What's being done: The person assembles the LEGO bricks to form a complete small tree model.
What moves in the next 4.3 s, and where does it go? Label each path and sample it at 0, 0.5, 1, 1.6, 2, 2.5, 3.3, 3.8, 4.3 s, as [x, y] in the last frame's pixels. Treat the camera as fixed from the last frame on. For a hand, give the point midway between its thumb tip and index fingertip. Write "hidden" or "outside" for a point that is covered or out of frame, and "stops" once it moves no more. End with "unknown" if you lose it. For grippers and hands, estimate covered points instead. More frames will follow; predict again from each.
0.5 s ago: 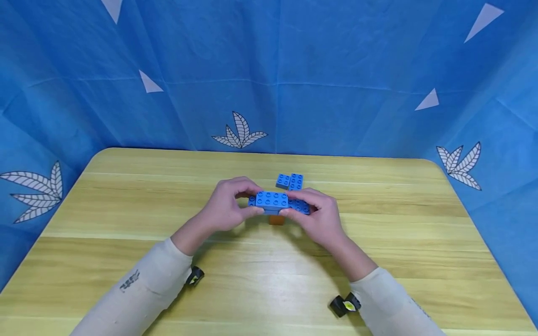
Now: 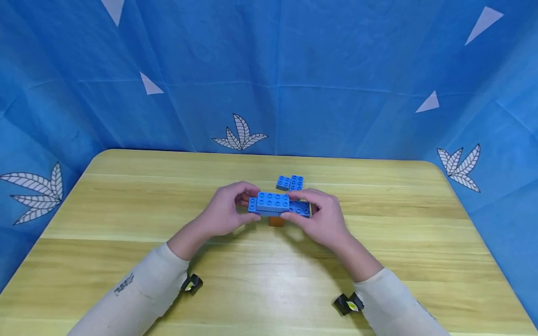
left hand: [262, 205] [264, 206] [272, 201] stops

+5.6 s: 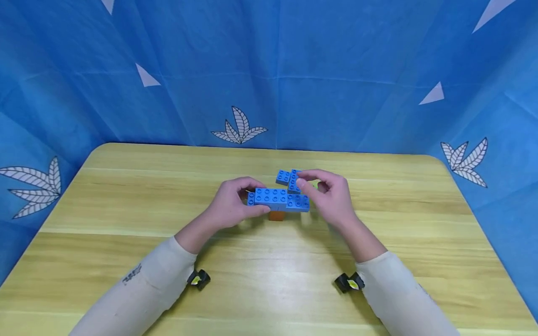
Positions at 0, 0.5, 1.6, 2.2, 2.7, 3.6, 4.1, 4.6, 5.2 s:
small square blue LEGO brick: [283, 177] [283, 177] [285, 172] [296, 179] [298, 194] [296, 197] stops
right hand: [297, 180] [289, 170] [283, 170] [295, 178] [296, 195] [292, 199] [295, 194] [308, 168] [297, 174]

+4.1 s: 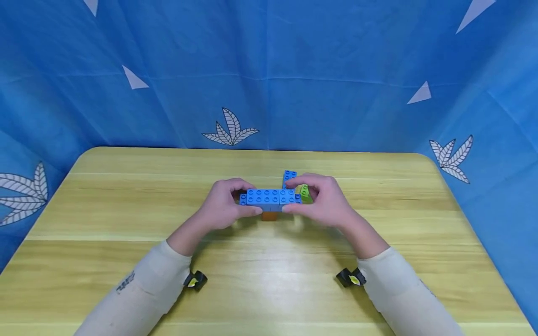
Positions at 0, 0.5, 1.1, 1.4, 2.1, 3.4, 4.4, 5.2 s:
long blue LEGO brick: [289, 178] [289, 178] [289, 178] [284, 182] [280, 181] [275, 181] [269, 192] [268, 191]
left hand: [262, 200] [262, 201] [262, 200] [262, 200] [263, 200] [262, 199] [262, 197] [266, 190]
right hand: [287, 194] [299, 169] [289, 174] [287, 178] [289, 178] [290, 183] [284, 193] [283, 193]

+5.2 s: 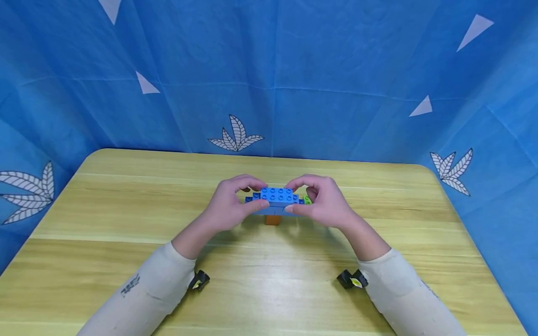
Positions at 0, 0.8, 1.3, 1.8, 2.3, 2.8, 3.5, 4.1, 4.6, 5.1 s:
lime green LEGO brick: [308, 201] [308, 201] [308, 201] [308, 201] [308, 201] [311, 198] [301, 176] [280, 189] stops
right hand: [288, 199] [286, 198] [287, 198] [306, 198] [313, 201] [311, 198] [303, 178] [281, 190] stops

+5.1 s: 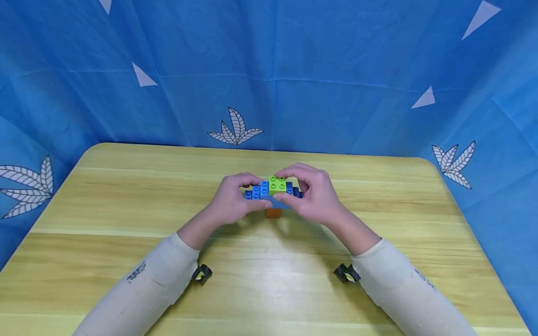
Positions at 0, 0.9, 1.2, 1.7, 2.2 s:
LEGO tree model with orange trunk: [275, 203] [275, 201] [275, 201] [276, 192] [274, 186]
long blue LEGO brick: [276, 197] [277, 197] [277, 196] [277, 183] [275, 172]
lime green LEGO brick: [277, 185] [278, 185] [278, 184] [278, 170] [275, 162]
left hand: [273, 194] [251, 197] [252, 198] [254, 192] [253, 187]
right hand: [276, 186] [302, 197] [303, 199] [302, 191] [299, 189]

